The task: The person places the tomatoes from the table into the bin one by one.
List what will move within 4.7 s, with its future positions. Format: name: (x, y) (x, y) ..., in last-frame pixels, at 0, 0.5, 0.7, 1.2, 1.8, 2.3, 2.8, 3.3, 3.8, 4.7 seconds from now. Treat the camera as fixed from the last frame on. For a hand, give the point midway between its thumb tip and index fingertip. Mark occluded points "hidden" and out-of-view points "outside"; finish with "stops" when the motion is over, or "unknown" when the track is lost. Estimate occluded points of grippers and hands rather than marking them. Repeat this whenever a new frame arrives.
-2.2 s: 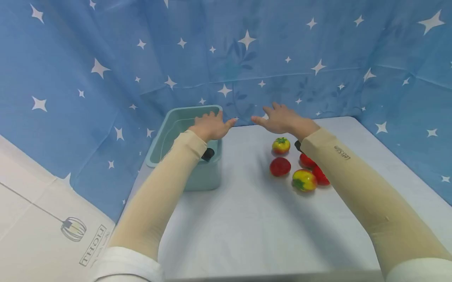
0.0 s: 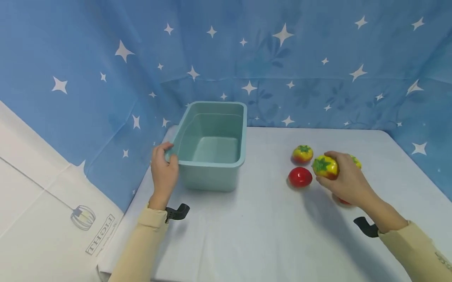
yellow-red tomato with green stem: (326, 167) (288, 117) (268, 112) (221, 121) (201, 144) (197, 153) (198, 158) (198, 164) stops
right hand: (325, 167) (289, 115) (271, 110) (222, 119) (202, 143) (198, 151) (198, 158) (245, 133) (302, 150) (298, 182)

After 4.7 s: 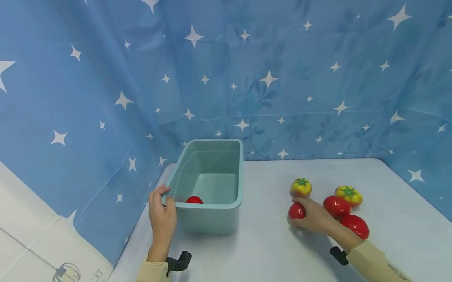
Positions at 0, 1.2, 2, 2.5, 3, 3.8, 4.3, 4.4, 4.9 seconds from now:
red tomato: (298, 211) (278, 170) (233, 159) (214, 168) (206, 183) (211, 193) (214, 199) stops
right hand: (297, 214) (281, 168) (235, 157) (215, 167) (206, 182) (230, 166) (300, 168) (315, 171) (360, 209)

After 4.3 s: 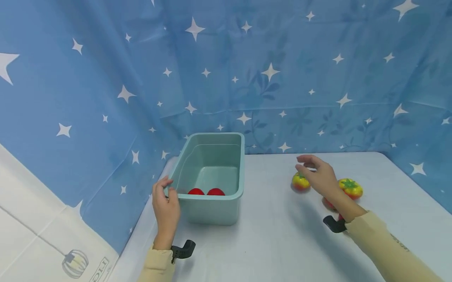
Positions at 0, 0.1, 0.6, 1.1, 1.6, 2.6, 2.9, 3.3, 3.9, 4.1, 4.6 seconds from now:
red tomato: (342, 219) (342, 219) (342, 219) (351, 217) (352, 200) (286, 171) (265, 161) (238, 150) (214, 159) (212, 167) (219, 179)
right hand: (302, 161) (316, 165) (360, 202) (351, 217) (352, 197) (289, 168) (267, 159) (240, 148) (214, 157) (211, 165) (213, 166)

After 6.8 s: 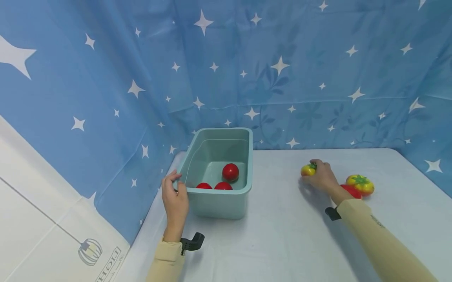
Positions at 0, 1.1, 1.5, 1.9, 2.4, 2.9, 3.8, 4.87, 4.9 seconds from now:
small yellow-red tomato with green stem: (309, 172) (266, 157) (257, 149) (237, 149) (217, 165) (220, 184) hidden hidden hidden
right hand: (311, 169) (267, 154) (258, 146) (236, 148) (216, 163) (218, 165) (272, 148) (347, 193) (347, 194)

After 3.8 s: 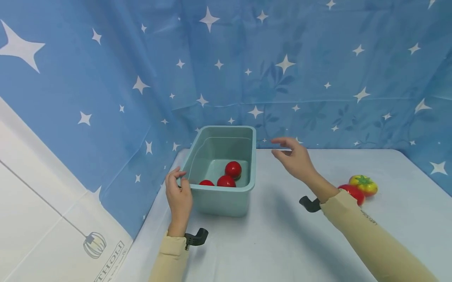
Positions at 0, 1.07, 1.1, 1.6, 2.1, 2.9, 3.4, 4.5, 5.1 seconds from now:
red tomato: (352, 194) (348, 194) (348, 195) (347, 195) (345, 195) (340, 188) (315, 180) (267, 159) (234, 156)
right hand: (276, 146) (352, 194) (351, 194) (355, 198) (352, 198) (343, 190) (319, 181) (268, 159) (235, 156)

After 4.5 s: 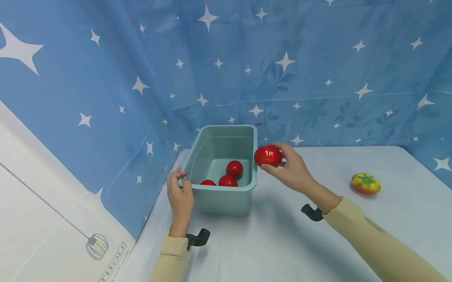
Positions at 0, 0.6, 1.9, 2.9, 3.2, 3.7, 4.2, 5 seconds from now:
red tomato: (268, 157) (235, 156) (217, 184) hidden hidden hidden hidden hidden
yellow-red tomato with green stem: (366, 184) (366, 184) (366, 184) (366, 184) (366, 184) (359, 178) (360, 180) (323, 160)
right hand: (269, 158) (236, 155) (252, 153) (340, 156) (358, 162) (365, 175) (370, 180) (330, 157)

